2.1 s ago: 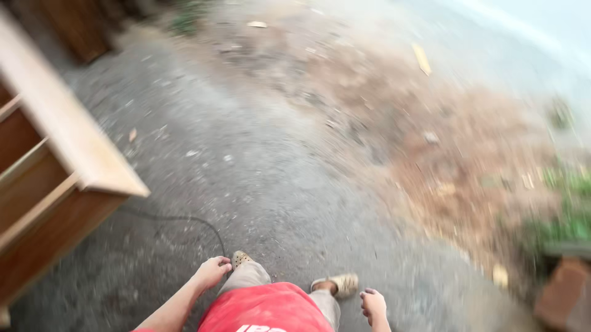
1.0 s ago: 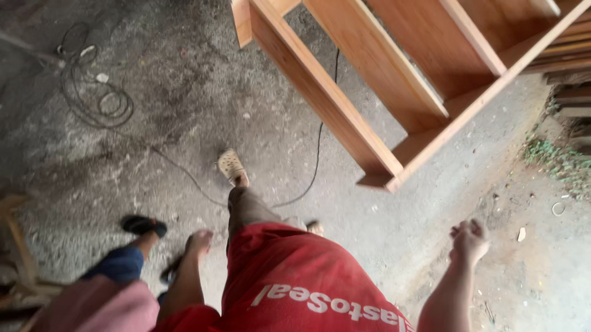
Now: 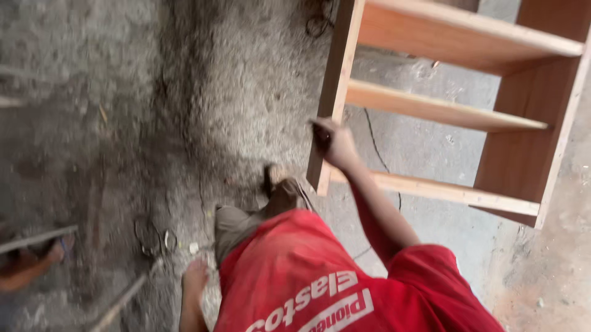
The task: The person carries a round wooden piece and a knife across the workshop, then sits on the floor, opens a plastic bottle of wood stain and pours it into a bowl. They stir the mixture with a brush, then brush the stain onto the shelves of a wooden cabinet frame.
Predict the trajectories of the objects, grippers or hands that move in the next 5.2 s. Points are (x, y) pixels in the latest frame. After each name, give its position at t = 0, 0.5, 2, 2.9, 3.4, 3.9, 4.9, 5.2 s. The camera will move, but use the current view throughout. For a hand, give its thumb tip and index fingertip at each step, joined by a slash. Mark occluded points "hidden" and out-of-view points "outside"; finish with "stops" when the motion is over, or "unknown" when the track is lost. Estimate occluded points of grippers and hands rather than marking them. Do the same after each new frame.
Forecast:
small carved wooden table: hidden hidden outside outside outside (233, 32) outside outside
left hand: (204, 253)/(206, 247) (121, 103)/(123, 104) outside outside outside unknown
right hand: (317, 133)/(311, 120) (239, 102)/(237, 94) outside outside outside/(255, 1) (242, 23)/(237, 31) outside outside

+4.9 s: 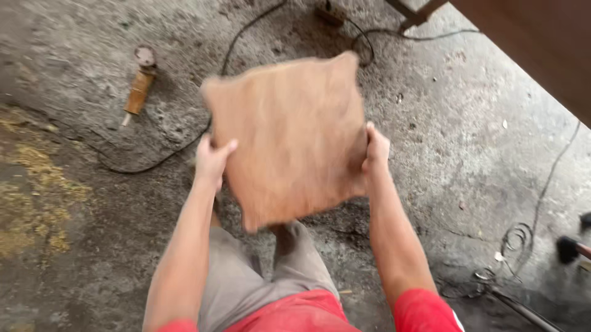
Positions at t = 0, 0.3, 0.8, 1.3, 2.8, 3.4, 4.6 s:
small carved wooden table: (289, 142) (199, 239) (150, 312) (149, 312) hidden hidden hidden
left hand: (237, 135)/(227, 124) (131, 273)/(138, 263) outside (159, 315)/(151, 311) outside (517, 152)/(502, 142) outside
right hand: (363, 116)/(358, 119) (258, 190)/(258, 188) (140, 266)/(147, 254) (211, 252)/(208, 237) (501, 238)/(502, 230) unknown

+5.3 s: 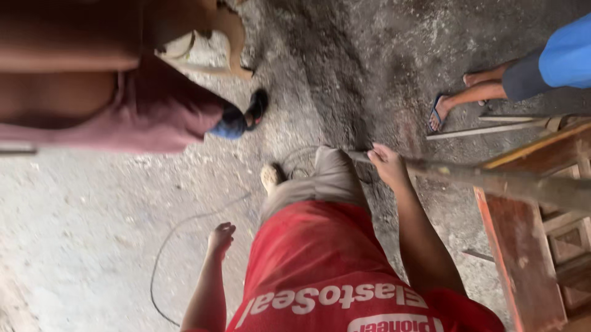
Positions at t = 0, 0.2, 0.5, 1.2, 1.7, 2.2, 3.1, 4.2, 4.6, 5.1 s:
left hand: (238, 222)/(234, 218) (246, 191)/(242, 184) (301, 109)/(296, 104) outside outside outside outside outside outside outside
right hand: (370, 151)/(373, 143) (375, 141)/(377, 144) (383, 72)/(388, 70) outside/(467, 10) outside outside outside outside outside outside

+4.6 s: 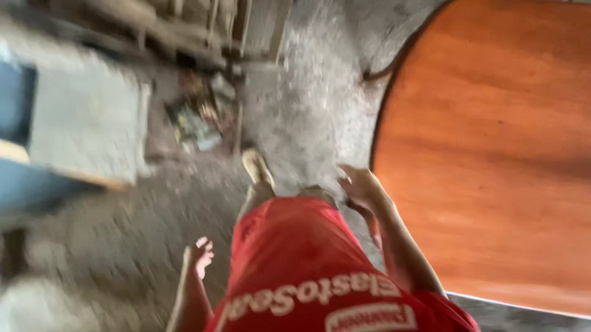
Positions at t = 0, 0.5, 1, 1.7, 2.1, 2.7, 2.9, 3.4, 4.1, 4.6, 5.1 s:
left hand: (213, 235)/(211, 232) (181, 124)/(181, 124) (269, 39)/(260, 43) outside outside outside outside outside outside outside outside
right hand: (335, 180)/(336, 164) (326, 110)/(326, 99) outside outside outside outside outside outside outside unknown

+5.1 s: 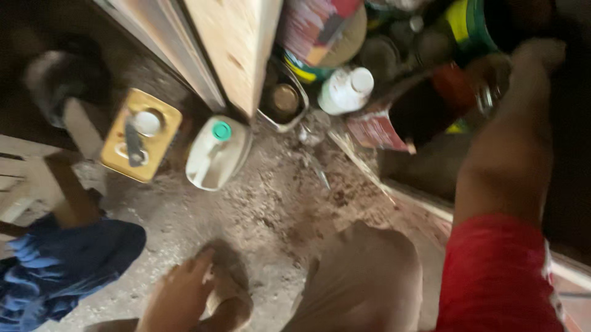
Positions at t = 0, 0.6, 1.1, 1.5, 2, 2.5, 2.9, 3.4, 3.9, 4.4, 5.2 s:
open green and yellow tin can: (482, 25) (524, 16) (557, 1) (519, 48) (444, 143) (325, 195) (316, 196) (279, 197) (266, 215) (230, 267) (297, 252)
yellow-handled paintbrush: hidden hidden (574, 21) (512, 71) (402, 161) hidden hidden hidden hidden hidden hidden
left hand: (214, 284)/(217, 254) (239, 262)/(242, 226) (285, 247)/(291, 219) (286, 231)/(293, 205) (292, 242)/(303, 225) (328, 220)/(321, 215) (310, 217)/(306, 216) (268, 204)/(268, 203) (266, 216)/(267, 211) (257, 250)/(258, 244) (309, 275)/(309, 273)
right hand: (540, 36)/(559, 38) outside outside unknown

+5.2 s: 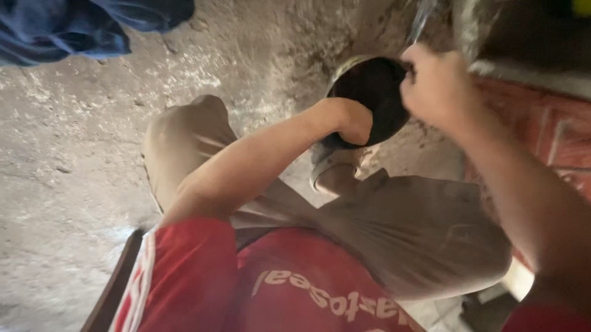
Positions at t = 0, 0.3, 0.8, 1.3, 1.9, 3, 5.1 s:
open green and yellow tin can: (368, 100) (351, 112) (357, 93) (360, 87) (362, 79) (396, 89) (412, 102)
yellow-handled paintbrush: hidden hidden hidden (367, 94) (390, 90) (428, 117) (450, 151)
left hand: (355, 136)/(351, 137) (348, 160)/(330, 158) (342, 138)/(341, 134) (363, 79)/(364, 75) (377, 48)/(389, 28) (368, 79)/(373, 41) outside
right hand: (408, 73)/(407, 53) (391, 89)/(393, 79) (396, 88)/(398, 81) unknown

